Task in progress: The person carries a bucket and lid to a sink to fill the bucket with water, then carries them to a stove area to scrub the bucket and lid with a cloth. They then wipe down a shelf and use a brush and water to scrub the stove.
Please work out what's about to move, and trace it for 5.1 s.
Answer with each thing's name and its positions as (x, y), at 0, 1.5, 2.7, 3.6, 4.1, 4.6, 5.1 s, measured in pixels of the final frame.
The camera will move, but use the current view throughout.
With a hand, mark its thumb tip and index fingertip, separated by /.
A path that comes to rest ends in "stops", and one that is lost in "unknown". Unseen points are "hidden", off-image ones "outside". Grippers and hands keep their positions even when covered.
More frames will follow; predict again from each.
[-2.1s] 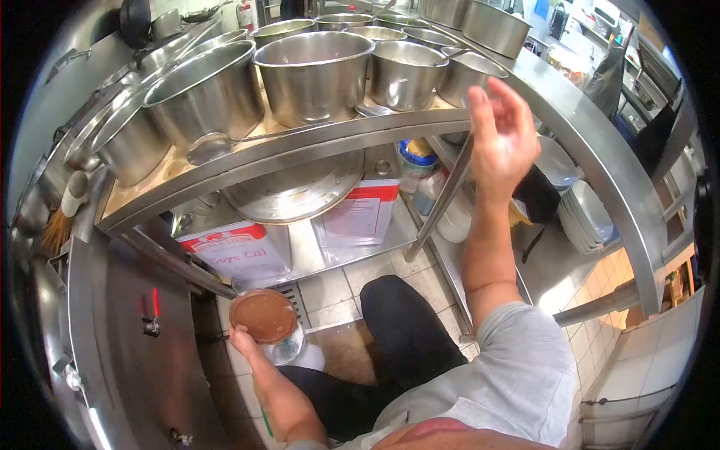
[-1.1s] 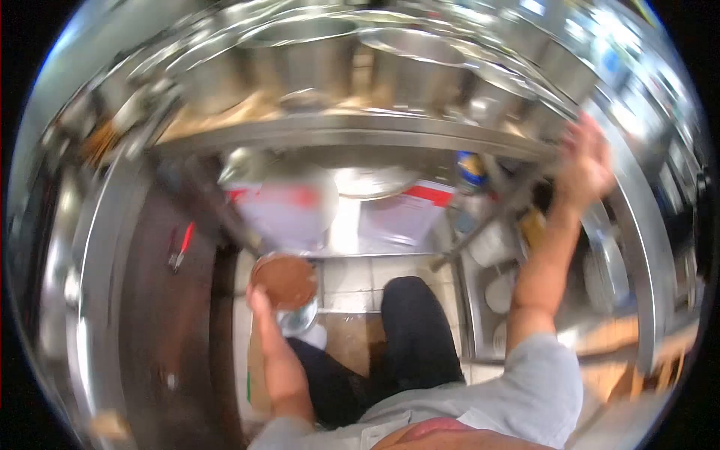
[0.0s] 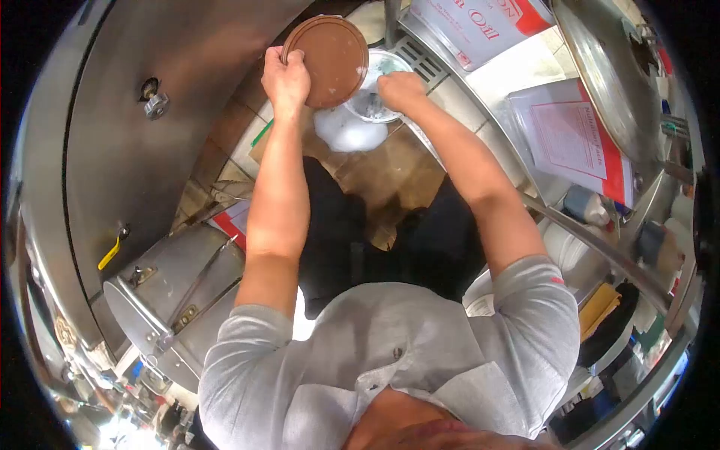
round brown lid: (326, 61) (286, 101) (290, 112) (291, 106) (291, 108) (290, 101) (297, 102)
left hand: (296, 51)/(290, 53) (259, 88)/(251, 85) (263, 99)/(255, 96) (262, 93)/(254, 89) (263, 97)/(254, 93) (266, 89)/(258, 87) (273, 90)/(265, 89)
right hand: (391, 91)/(390, 90) (400, 87)/(399, 84) (391, 66)/(390, 60) (390, 102)/(391, 95) (353, 79)/(357, 73) (366, 57)/(364, 59) (375, 64)/(374, 64)

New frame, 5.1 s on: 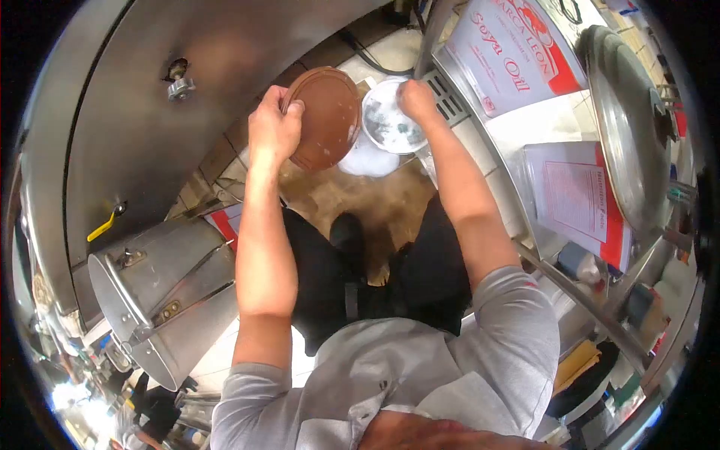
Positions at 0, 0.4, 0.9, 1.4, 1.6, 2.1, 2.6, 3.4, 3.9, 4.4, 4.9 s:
round brown lid: (322, 118) (361, 113) (404, 115) (399, 115) (398, 115) (391, 117) (400, 111) stops
small white bucket: (394, 117) (418, 118) hidden hidden hidden hidden hidden hidden hidden hidden hidden
left hand: (300, 101)/(292, 98) (333, 95)/(332, 94) (380, 102)/(369, 88) (371, 101)/(361, 105) (370, 99)/(360, 105) (368, 100)/(359, 107) (386, 123)/(378, 128) (404, 145)/(405, 140) (368, 117)/(353, 116) (351, 127)/(344, 114) (355, 125)/(348, 115)
right hand: (402, 93)/(400, 93) (430, 76)/(430, 76) (428, 98)/(430, 88) (424, 101)/(427, 89) (423, 100)/(426, 89) (405, 90)/(413, 78) (421, 115)/(424, 108) (414, 125)/(423, 117) (431, 109)/(432, 112) (153, 128)/(187, 99) (174, 78)/(190, 101)

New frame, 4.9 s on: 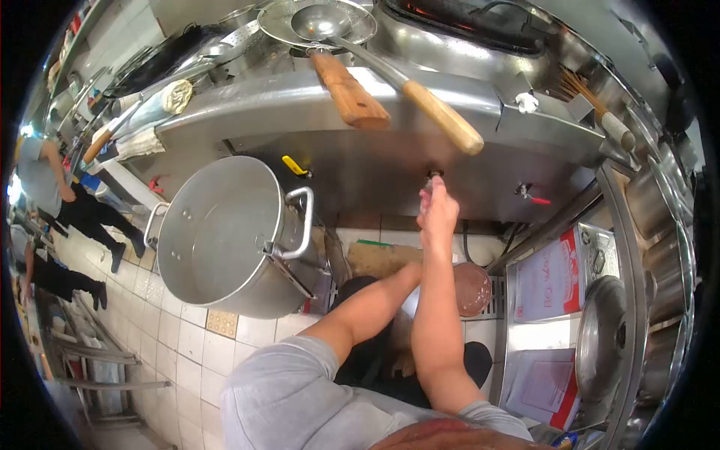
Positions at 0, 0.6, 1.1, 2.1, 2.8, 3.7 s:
wire strainer with flat wooden handle: (317, 25) (317, 25) (315, 3) outside outside outside
steel ladle with wooden grip: (319, 21) (319, 21) (330, 24) outside outside outside
bamboo wok brush: (596, 108) (596, 108) (596, 108) (596, 108) (585, 105) outside
left hand: (441, 276)/(439, 268) (422, 266)/(436, 276) (366, 54)/(374, 64) (601, 7)/(608, 26) (359, 42)/(352, 48) outside
right hand: (438, 178)/(426, 192) (501, 136)/(457, 150) (372, 36)/(361, 53) (603, 24)/(598, 32) (600, 108)/(608, 114) outside

